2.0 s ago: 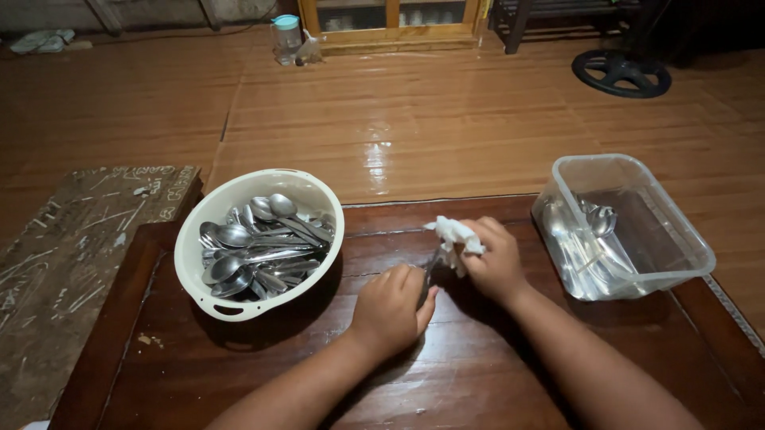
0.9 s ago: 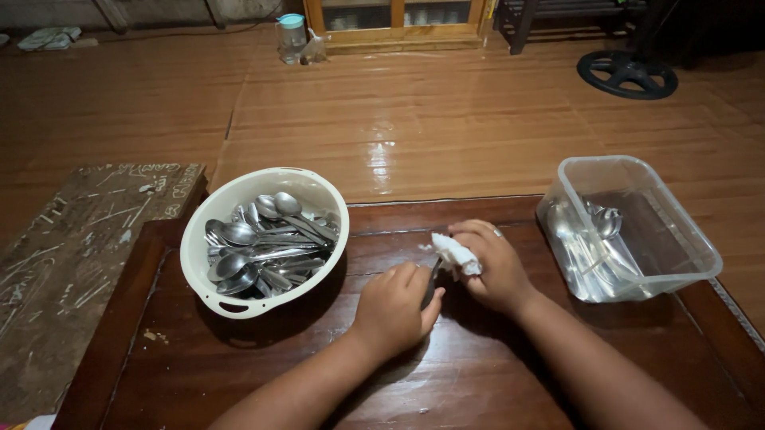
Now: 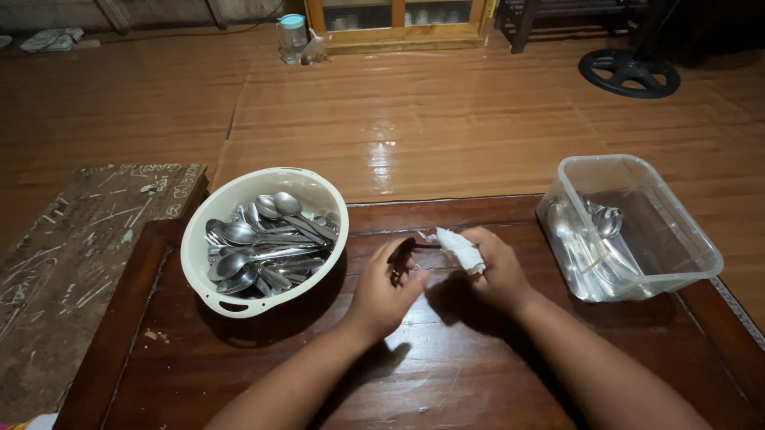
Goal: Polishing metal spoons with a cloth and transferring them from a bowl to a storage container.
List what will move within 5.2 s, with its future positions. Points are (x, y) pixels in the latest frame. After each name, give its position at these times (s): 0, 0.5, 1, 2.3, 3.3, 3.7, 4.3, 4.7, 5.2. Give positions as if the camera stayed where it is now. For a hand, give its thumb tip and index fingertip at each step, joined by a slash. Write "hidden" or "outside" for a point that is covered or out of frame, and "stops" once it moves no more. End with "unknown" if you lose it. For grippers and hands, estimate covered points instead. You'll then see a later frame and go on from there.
white cloth: (460, 250) (433, 264) (442, 260) (439, 255) (435, 262) (443, 252) (467, 232) (438, 259) (474, 214)
metal spoon: (423, 246) (392, 249) (414, 256) (424, 267) (428, 271) (426, 270) (420, 255) (423, 251) (459, 224)
left hand: (428, 274)/(417, 245) (395, 250)/(405, 259) (412, 264)/(417, 285) (423, 279)/(435, 292) (423, 283)/(435, 305) (424, 283)/(441, 296) (420, 266)/(437, 276) (424, 276)/(435, 281) (460, 261)/(459, 260)
right hand: (458, 260)/(454, 237) (442, 271)/(433, 249) (449, 266)/(441, 244) (449, 269)/(439, 241) (447, 275)/(436, 251) (454, 265)/(444, 238) (469, 250)/(457, 229) (446, 277)/(436, 261) (477, 234)/(477, 223)

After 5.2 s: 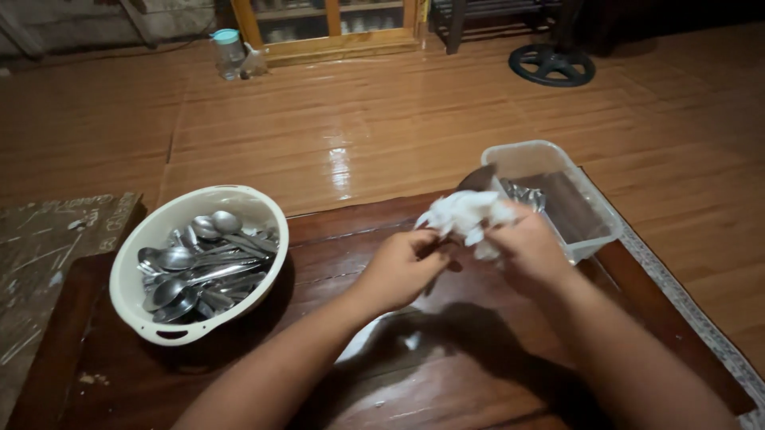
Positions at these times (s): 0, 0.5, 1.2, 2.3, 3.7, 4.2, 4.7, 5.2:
white cloth: (467, 215) (500, 133) (470, 183) (362, 221) (365, 231) (421, 228) (435, 238) (440, 243)
metal spoon: (454, 225) (503, 149) (498, 211) hidden hidden hidden hidden hidden
metal spoon: (243, 235) (243, 235) (243, 235) (243, 235) (275, 232) (381, 305) (410, 282) (394, 273)
left hand: (456, 259)/(454, 258) (486, 193)/(470, 163) (462, 187)/(448, 158) (313, 208)/(326, 201) (278, 230)/(283, 223) (390, 296)/(404, 284) (407, 282)/(407, 246) (389, 291)/(402, 283)
right hand: (471, 233)/(471, 223) (518, 151)/(514, 125) (469, 201)/(475, 201) (395, 225)/(389, 223) (386, 244)/(369, 223) (427, 241)/(423, 230) (442, 254)/(440, 232) (449, 259)/(445, 233)

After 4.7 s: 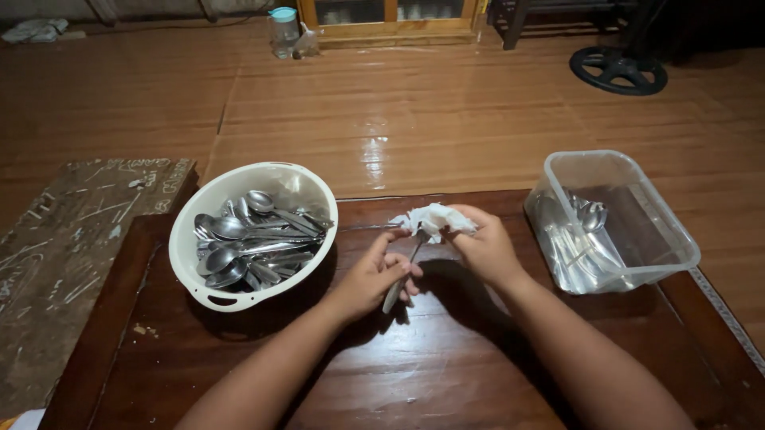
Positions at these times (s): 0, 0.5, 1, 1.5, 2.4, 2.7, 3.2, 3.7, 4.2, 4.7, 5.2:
white cloth: (435, 220) (439, 226) (420, 242) (407, 255) (409, 249) (403, 255) (421, 249) (406, 259) (412, 246) (412, 236) (406, 260)
metal spoon: (409, 263) (392, 255) (407, 268) (403, 264) stops
left hand: (405, 265)/(406, 229) (387, 274)/(401, 267) (405, 288)/(418, 280) (402, 287)/(410, 289) (398, 284)/(408, 283) (394, 286)/(407, 276) (397, 279)/(407, 269) (395, 292)/(408, 280) (402, 287)/(416, 273) (401, 284)/(413, 278) (400, 289)/(413, 284)
right hand: (441, 236)/(440, 214) (449, 241)/(445, 215) (438, 259)/(428, 230) (423, 272)/(413, 250) (430, 265)/(414, 247) (426, 272)/(408, 257) (431, 265)/(419, 244) (426, 276)/(412, 252) (435, 261)/(420, 237) (437, 259)/(424, 235) (429, 273)/(413, 250)

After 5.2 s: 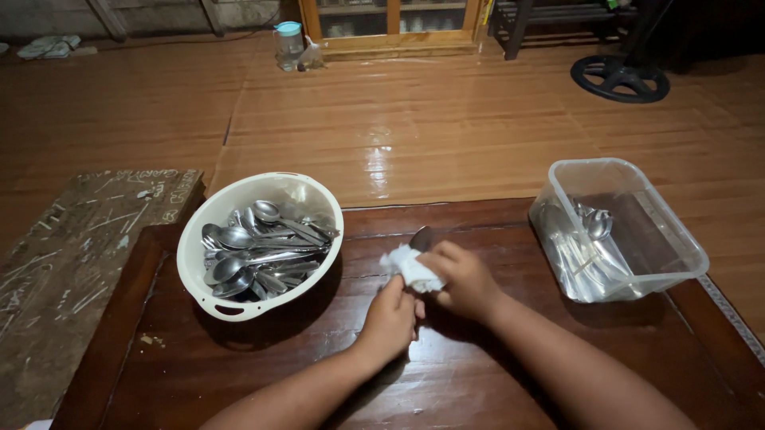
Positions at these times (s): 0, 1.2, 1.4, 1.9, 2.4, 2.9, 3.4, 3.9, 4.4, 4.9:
white cloth: (414, 269) (414, 270) (424, 247) (416, 270) (416, 260) (423, 247) (413, 266) (410, 268) (421, 245) (411, 267)
right hand: (438, 281)/(421, 258) (435, 281)/(420, 261) (447, 269)/(433, 244) (436, 283)/(420, 260) (435, 272)/(425, 249) (439, 264)/(431, 240) (431, 278)/(418, 257) (427, 277)/(416, 256) (437, 263)/(430, 237) (430, 280)/(416, 259)

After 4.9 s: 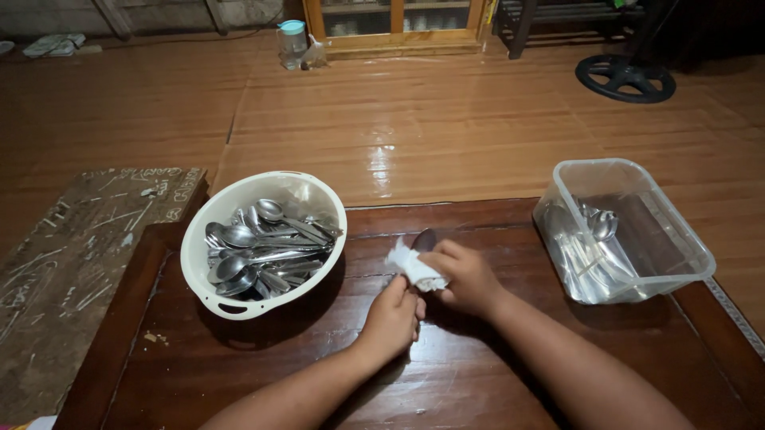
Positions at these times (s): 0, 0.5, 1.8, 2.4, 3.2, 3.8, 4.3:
white cloth: (415, 266) (421, 255) (420, 271) (417, 272) (412, 266) (415, 272) (420, 251)
right hand: (434, 280)/(420, 259) (440, 268)/(429, 243) (430, 280)/(423, 262) (436, 277)/(422, 255) (433, 276)/(418, 253) (431, 281)/(418, 262) (435, 266)/(430, 244)

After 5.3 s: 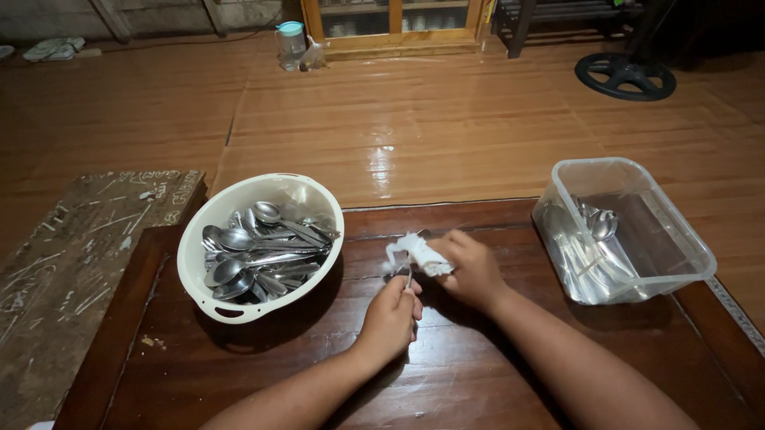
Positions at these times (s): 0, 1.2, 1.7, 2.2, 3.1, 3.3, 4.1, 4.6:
white cloth: (418, 254) (413, 271) (419, 255) (409, 274) (412, 267) (418, 253) (414, 258) (450, 228)
right hand: (432, 265)/(428, 244) (429, 282)/(420, 261) (431, 266)/(426, 245) (435, 287)/(418, 262) (438, 280)/(423, 257) (430, 267)/(428, 244) (433, 271)/(424, 248) (455, 246)/(448, 224)

